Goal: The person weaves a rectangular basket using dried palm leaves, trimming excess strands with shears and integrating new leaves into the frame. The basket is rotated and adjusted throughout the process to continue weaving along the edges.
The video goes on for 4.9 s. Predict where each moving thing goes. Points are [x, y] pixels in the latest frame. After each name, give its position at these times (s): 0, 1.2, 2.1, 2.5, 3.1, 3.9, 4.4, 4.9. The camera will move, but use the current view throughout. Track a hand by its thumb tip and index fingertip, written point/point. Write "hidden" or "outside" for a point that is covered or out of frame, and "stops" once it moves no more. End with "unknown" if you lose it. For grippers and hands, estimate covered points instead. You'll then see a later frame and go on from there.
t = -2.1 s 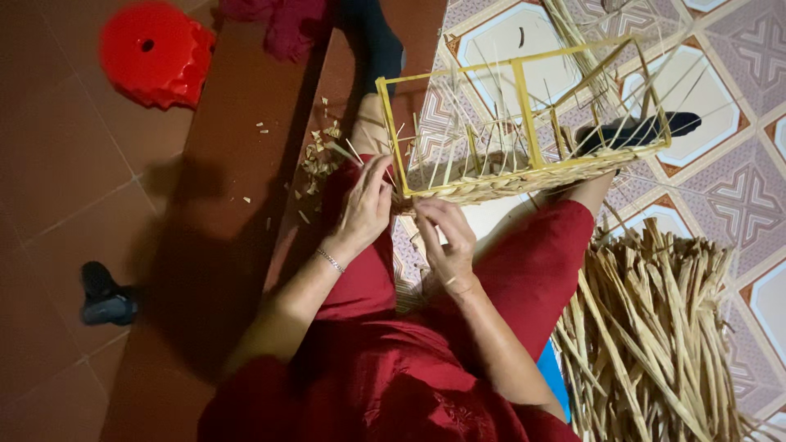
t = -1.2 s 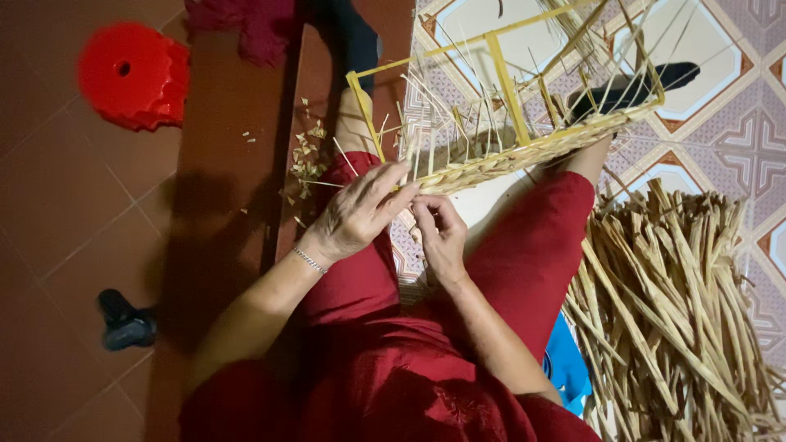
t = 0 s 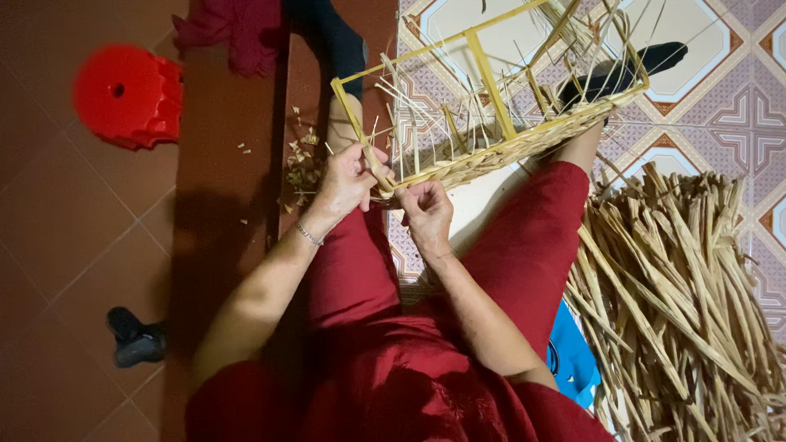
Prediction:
left hand: [381, 171]/[383, 158] [384, 191]/[400, 162] [388, 194]/[388, 174] [394, 168]/[389, 150] [376, 121]/[394, 100] [398, 164]/[400, 163] [411, 171]/[408, 168] [406, 173]/[408, 165]
right hand: [401, 190]/[411, 196] [401, 202]/[410, 204] [492, 218]/[484, 226] [436, 206]/[424, 200] [421, 208]/[413, 177] [421, 212]/[411, 181] [416, 195]/[417, 183] [415, 194]/[419, 184]

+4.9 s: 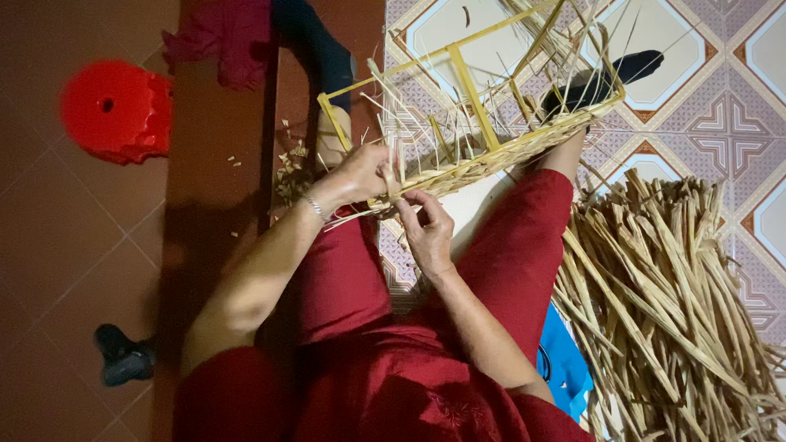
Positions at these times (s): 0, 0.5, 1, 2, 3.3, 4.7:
left hand: [392, 184]/[393, 176] [380, 201]/[392, 191] [389, 178]/[390, 187] [388, 181]/[392, 175] [383, 174]/[394, 170] [385, 200]/[398, 188]
right hand: [400, 203]/[404, 193] [397, 205]/[405, 207] [433, 211]/[438, 218] [405, 177]/[401, 181] [402, 194]/[406, 205] [451, 199]/[443, 204]

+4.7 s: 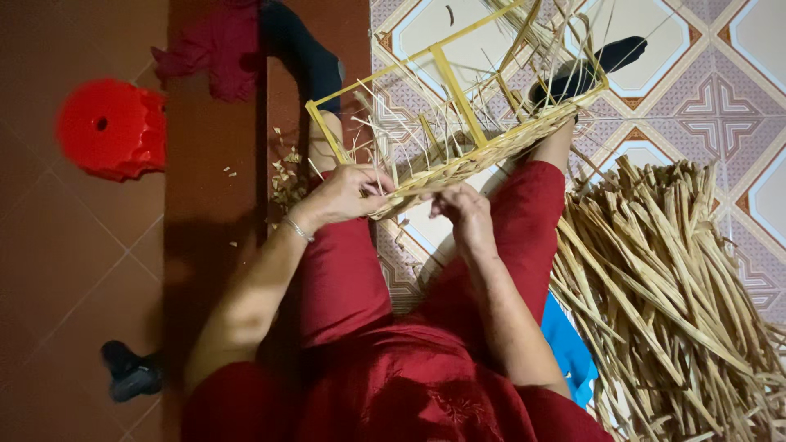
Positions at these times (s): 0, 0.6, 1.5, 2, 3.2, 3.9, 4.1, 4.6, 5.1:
left hand: [381, 201]/[393, 187] [383, 189]/[393, 176] [382, 166]/[394, 168] [388, 179]/[395, 172] [386, 193]/[405, 183] [392, 167]/[394, 175] [394, 182]/[399, 175] [390, 177]/[397, 157] [377, 174]/[399, 169]
right hand: [447, 196]/[440, 201] [403, 178]/[397, 176] [410, 192]/[413, 203] [410, 190]/[416, 203] [417, 197]/[425, 198] [431, 228]/[431, 226] [429, 212]/[424, 213] [411, 185]/[406, 174] [413, 193]/[422, 199]

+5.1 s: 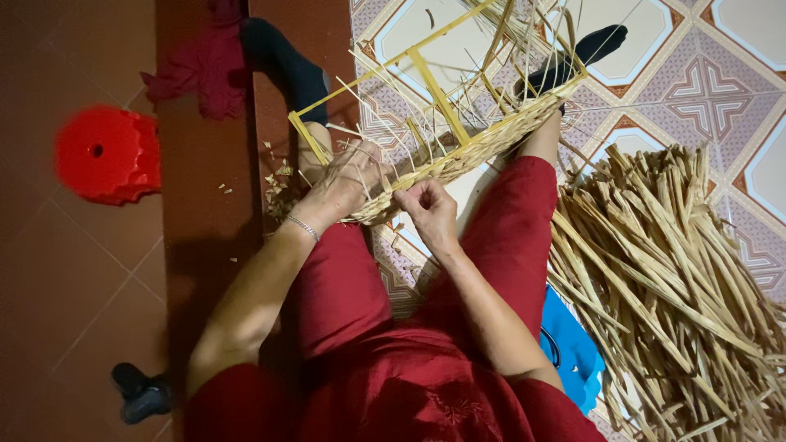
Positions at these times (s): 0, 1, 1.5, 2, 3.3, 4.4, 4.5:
left hand: [364, 177]/[385, 170] [388, 179]/[391, 173] [387, 187]/[392, 176] [377, 178]/[389, 174] [391, 179]/[396, 169] [388, 182]/[396, 174] [383, 193]/[393, 179]
right hand: [401, 194]/[411, 200] [399, 192]/[407, 192] [400, 192]/[407, 190] [417, 194]/[424, 195] [409, 184]/[415, 188] [403, 188]/[413, 189] [403, 190]/[413, 192]

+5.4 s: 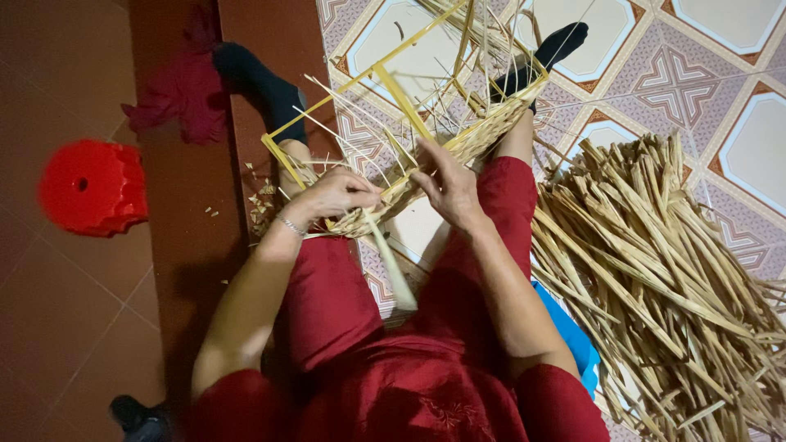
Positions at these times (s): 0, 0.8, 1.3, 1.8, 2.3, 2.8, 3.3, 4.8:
rectangular woven basket with yellow frame: [408, 133] [418, 137] [423, 126] [422, 128] [457, 133] [457, 136] [457, 136] [441, 130]
left hand: [376, 197]/[376, 199] [373, 201]/[374, 196] [364, 186]/[356, 190] [362, 183]/[353, 184] [382, 198]/[381, 178] [417, 233]/[424, 229] [418, 231]/[425, 229] [367, 192]/[373, 191]
right hand: [411, 174]/[418, 142] [396, 206]/[407, 194] [375, 200]/[381, 194] [589, 226]/[595, 224] [641, 264]/[652, 263] [595, 285]/[600, 287] [639, 278]/[655, 273] [638, 314]/[642, 317]

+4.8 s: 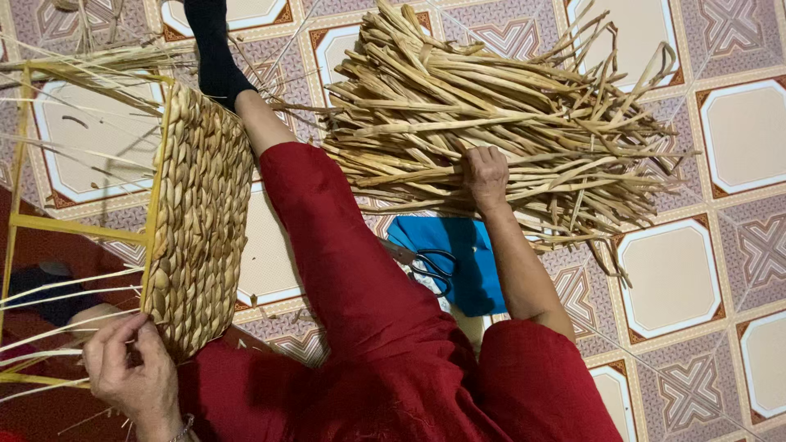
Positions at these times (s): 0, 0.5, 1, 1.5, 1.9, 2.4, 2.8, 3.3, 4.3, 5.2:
long tapered dried palm leaf: [464, 153] [454, 150] [348, 254] [332, 242] [335, 237] [317, 240] [295, 215] [297, 214] [369, 234] [343, 227]
broad pale dried palm leaf: hidden hidden hidden hidden hidden hidden [422, 202] [424, 194] [388, 168] [321, 254]
left hand: [143, 333]/[146, 329] [147, 330]/[148, 324] [287, 282]/[296, 262] [229, 253]/[237, 248] [242, 253]/[249, 245] [224, 285]/[245, 286] [197, 302]/[219, 294] [201, 298]/[216, 290] [358, 311]/[365, 285] [318, 287]/[315, 280]
right hand: [465, 157]/[467, 158] [449, 148]/[452, 155] [354, 261]/[351, 252] [376, 244]/[379, 236] [386, 226]/[393, 220] [310, 247]/[294, 249] [392, 206]/[395, 204] [413, 193]/[415, 186] [413, 202]/[409, 196] [366, 207]/[358, 195]

